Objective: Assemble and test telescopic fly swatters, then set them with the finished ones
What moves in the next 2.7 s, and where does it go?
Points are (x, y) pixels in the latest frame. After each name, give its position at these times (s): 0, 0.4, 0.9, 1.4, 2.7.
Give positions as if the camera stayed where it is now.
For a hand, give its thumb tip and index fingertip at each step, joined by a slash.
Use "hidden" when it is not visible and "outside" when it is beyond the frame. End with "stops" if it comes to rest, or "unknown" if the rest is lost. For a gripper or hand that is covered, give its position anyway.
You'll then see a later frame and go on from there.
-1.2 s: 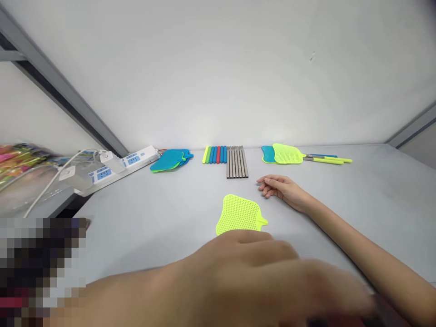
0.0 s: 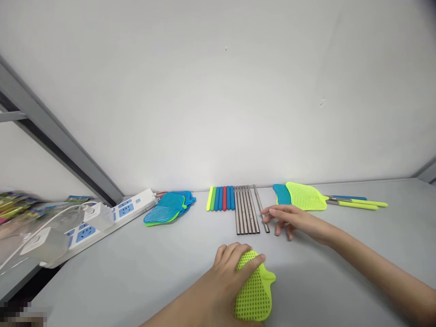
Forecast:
neon yellow fly swatter head: (250, 286) (244, 269) (246, 270) (244, 267) (244, 265)
metal telescopic rod: (262, 209) (269, 208) (275, 205) (282, 200) (284, 200)
left hand: outside/(267, 261) (244, 300)/(254, 247) (240, 289)/(252, 250) (245, 287)/(251, 250) (245, 289)/(248, 241)
right hand: (272, 211)/(263, 214) (278, 205)/(273, 212) (283, 221)/(297, 225) (300, 209)/(310, 218) (304, 204)/(309, 217)

